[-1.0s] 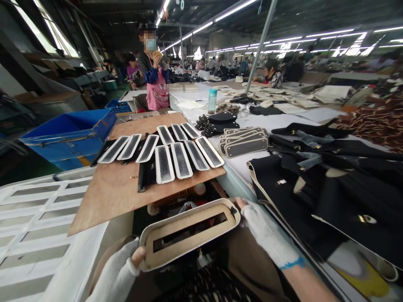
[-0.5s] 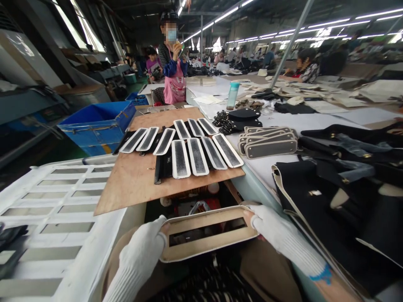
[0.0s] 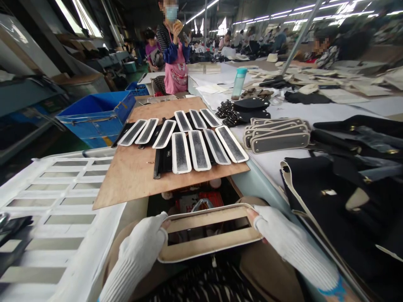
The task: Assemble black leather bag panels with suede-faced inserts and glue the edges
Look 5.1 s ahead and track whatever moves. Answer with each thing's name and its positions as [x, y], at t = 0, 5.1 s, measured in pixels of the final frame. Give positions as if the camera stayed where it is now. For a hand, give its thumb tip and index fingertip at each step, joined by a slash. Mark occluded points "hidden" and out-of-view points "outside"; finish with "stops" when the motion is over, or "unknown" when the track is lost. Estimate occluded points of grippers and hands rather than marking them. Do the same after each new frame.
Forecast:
white-edged grey insert with black pocket: [181, 153] [170, 161]
left hand: [160, 231]/[165, 222] [161, 241]/[156, 235]
right hand: [250, 212]/[250, 216] [179, 187]/[177, 154]

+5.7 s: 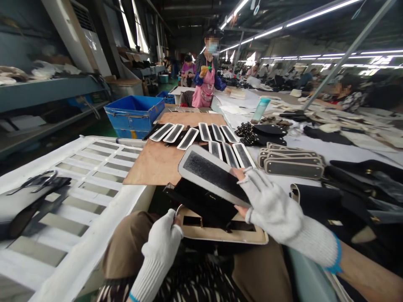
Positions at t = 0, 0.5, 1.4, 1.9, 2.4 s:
bag body with beige slotted oval panel: [220, 228] [219, 229] [212, 239] [211, 237] [203, 234]
white-edged grey insert with black pocket: [217, 180] [228, 201] [213, 223] [213, 222] [208, 221]
right hand: [243, 197]/[233, 167] [260, 213]/[242, 188] [250, 241]/[222, 226] [239, 230]/[223, 224] [205, 239]/[200, 214]

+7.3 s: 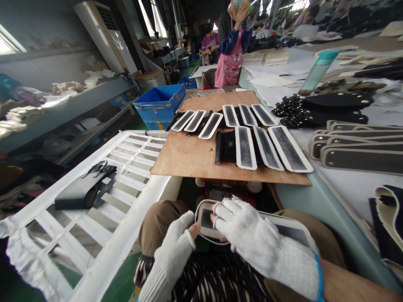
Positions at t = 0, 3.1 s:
left hand: [199, 222]/[191, 213] [213, 214]/[201, 219]

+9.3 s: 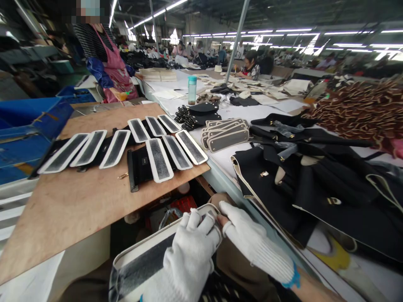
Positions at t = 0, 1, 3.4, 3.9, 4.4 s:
bag body with beige slotted oval panel: [167, 256] [167, 250] [174, 248] [173, 250] [170, 252]
white-edged grey insert with black pocket: [165, 260] [165, 256] [178, 244] [177, 246] [175, 247]
right hand: [223, 219]/[220, 208] [219, 210]/[225, 222] [215, 218]/[218, 217] [216, 219]/[221, 226] unknown

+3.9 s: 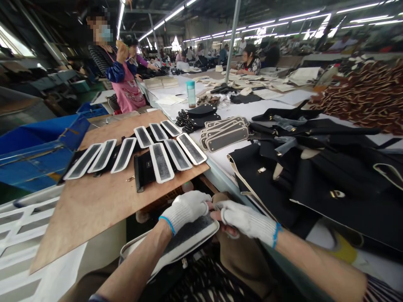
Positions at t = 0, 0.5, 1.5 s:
left hand: [209, 206]/[210, 212] [211, 206]/[211, 212] [205, 206]/[206, 203]

